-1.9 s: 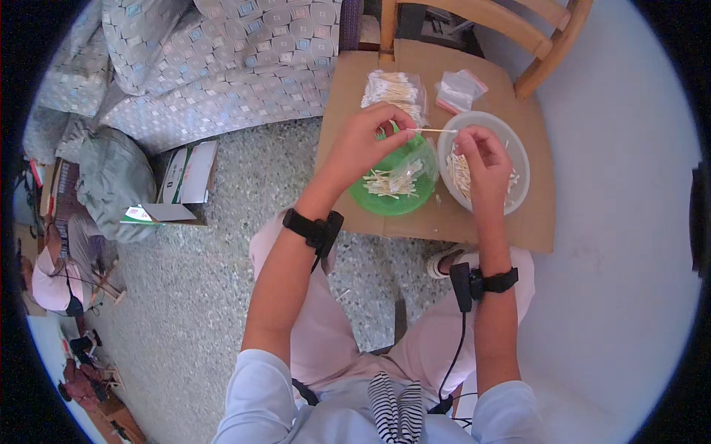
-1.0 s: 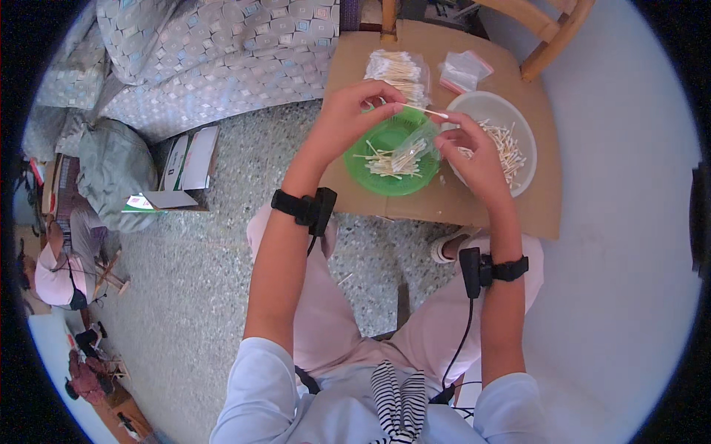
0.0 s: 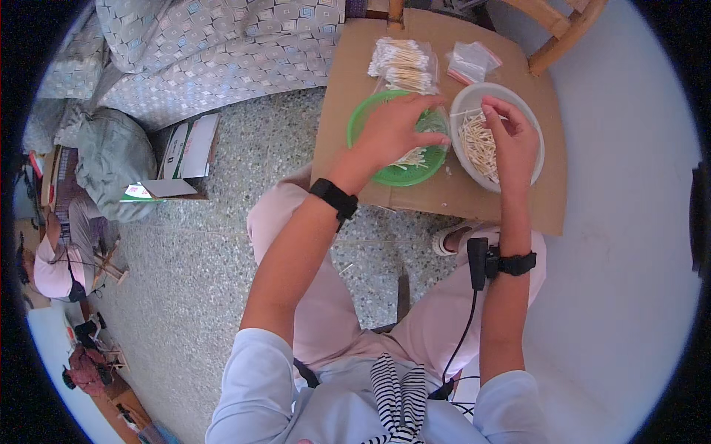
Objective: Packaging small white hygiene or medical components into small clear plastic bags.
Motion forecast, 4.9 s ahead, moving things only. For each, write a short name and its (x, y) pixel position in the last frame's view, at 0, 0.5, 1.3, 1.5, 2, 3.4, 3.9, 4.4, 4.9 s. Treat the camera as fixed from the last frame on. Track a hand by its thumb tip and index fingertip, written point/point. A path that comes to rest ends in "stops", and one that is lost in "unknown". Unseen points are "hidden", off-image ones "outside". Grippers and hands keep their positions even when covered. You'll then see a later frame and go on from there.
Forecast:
small clear plastic bag: (431, 124) (426, 125) (436, 129) (436, 143) (431, 151) (431, 151) (431, 151) (432, 144) (426, 126)
wooden cotton swab: (471, 112) (456, 119) hidden hidden hidden hidden hidden hidden hidden
wooden cotton swab: hidden hidden hidden hidden (483, 121) (450, 101) (478, 92) (465, 100) (465, 107)
left hand: (442, 139)/(441, 101) (437, 133)/(434, 110) (442, 126)/(444, 109) (446, 134)/(447, 115) (435, 112)/(437, 95) (433, 109)/(430, 99) (416, 88)/(413, 85) (438, 162)/(449, 122) (434, 127)/(437, 102)
right hand: (486, 110)/(485, 103) (476, 112)/(475, 106) (473, 137)/(472, 123) (471, 147)/(474, 139) (485, 122)/(490, 118) (472, 109)/(469, 99) (503, 104)/(500, 94) (489, 106)/(486, 98) (490, 113)/(488, 102)

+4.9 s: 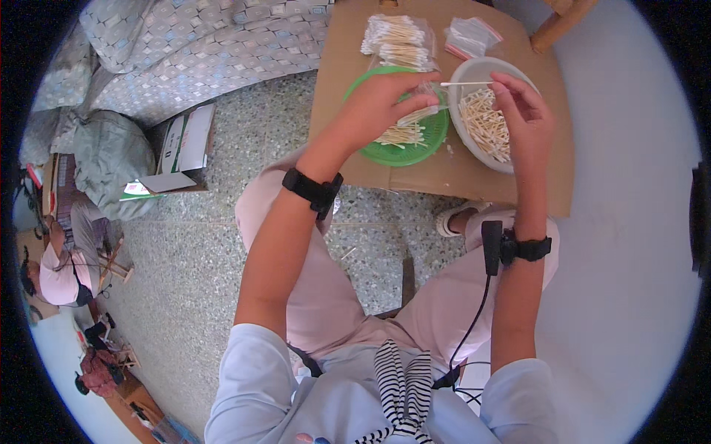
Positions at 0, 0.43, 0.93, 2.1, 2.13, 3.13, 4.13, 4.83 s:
small clear plastic bag: (424, 102) (429, 106) (436, 99) (419, 134) stops
wooden cotton swab: (467, 83) (447, 96) hidden hidden hidden hidden hidden hidden
wooden cotton swab: hidden hidden hidden (466, 87) (464, 86) (452, 187) (435, 186) (432, 203)
left hand: (434, 104)/(437, 78) (440, 105)/(440, 83) (449, 105)/(448, 67) (446, 101)/(443, 90) (444, 99)/(440, 88) (289, 173)/(307, 171) (287, 146)/(316, 147) (276, 154)/(295, 134)
right hand: (493, 89)/(490, 78) (454, 102)/(451, 90) (482, 118)/(479, 105) (475, 88)/(470, 82) (474, 88)/(469, 82) (473, 193)/(469, 189) (442, 188)/(444, 189) (438, 206)/(442, 207)

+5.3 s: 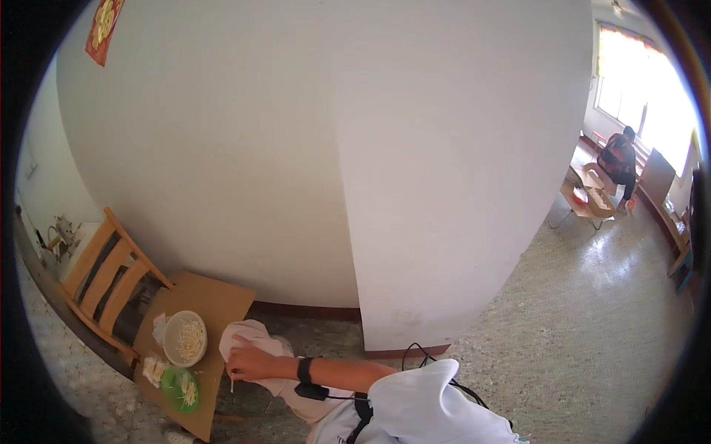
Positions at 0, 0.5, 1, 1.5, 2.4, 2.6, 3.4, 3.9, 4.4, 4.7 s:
small clear plastic bag: (188, 387) (188, 387) (188, 387) (188, 387) (188, 387) (188, 387) (188, 387) (189, 373) (183, 382) (181, 380)
wooden cotton swab: (232, 384) (220, 367) (203, 331) (191, 343) (169, 366) (178, 369) (183, 370) (182, 357) (188, 366) (187, 371)
right hand: (232, 379)/(235, 377) (222, 359)/(222, 356) (205, 337)/(206, 334) (177, 359)/(182, 359) (168, 358)/(167, 358) (175, 359)/(173, 358) (185, 362)/(186, 363) (183, 346)/(183, 346) (187, 355)/(188, 353) (186, 364)/(186, 364)

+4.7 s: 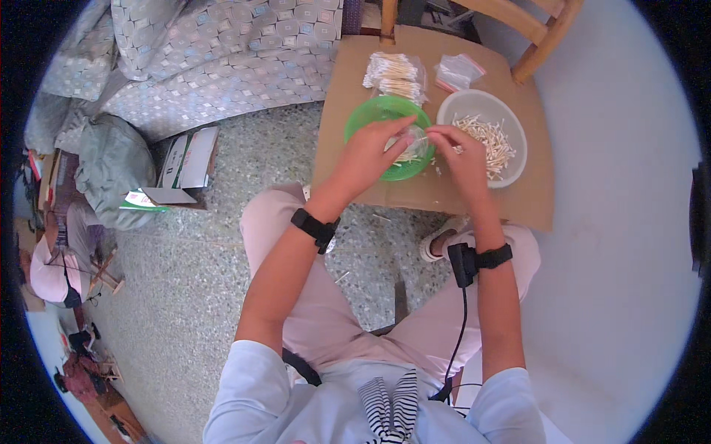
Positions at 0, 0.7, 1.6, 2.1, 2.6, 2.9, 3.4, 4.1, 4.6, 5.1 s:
small clear plastic bag: (410, 143) (411, 134) (429, 154) stops
wooden cotton swab: hidden hidden hidden (461, 109) (452, 115) (435, 124) (438, 119) (435, 115) stops
left hand: (408, 142)/(410, 118) (412, 134)/(412, 109) (432, 164)/(433, 120) (429, 149)/(433, 137) (431, 150)/(432, 134) (428, 146)/(428, 135) (420, 134)/(418, 128) (414, 124)/(412, 115) (418, 126)/(414, 120) (411, 120)/(413, 123)
right hand: (434, 138)/(432, 133) (450, 135)/(446, 127) (466, 141)/(469, 139) (464, 117)/(459, 104) (454, 118)/(447, 109) (438, 124)/(435, 120) (453, 120)/(451, 112) stops

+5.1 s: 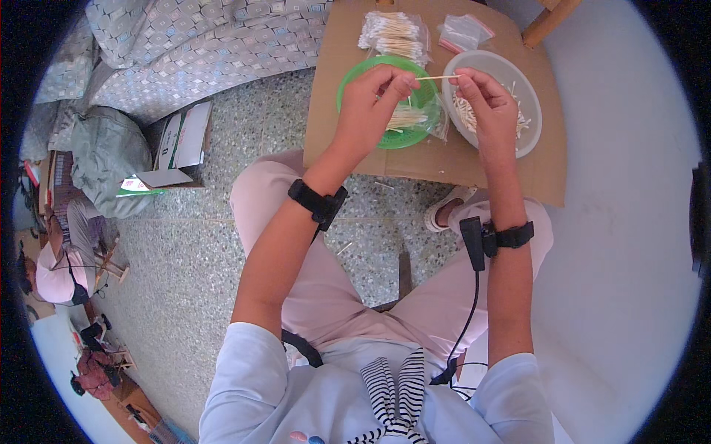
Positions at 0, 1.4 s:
small clear plastic bag: (428, 119) (421, 100)
wooden cotton swab: (437, 77) (439, 92)
left hand: (411, 82)/(413, 86) (418, 96)/(416, 81)

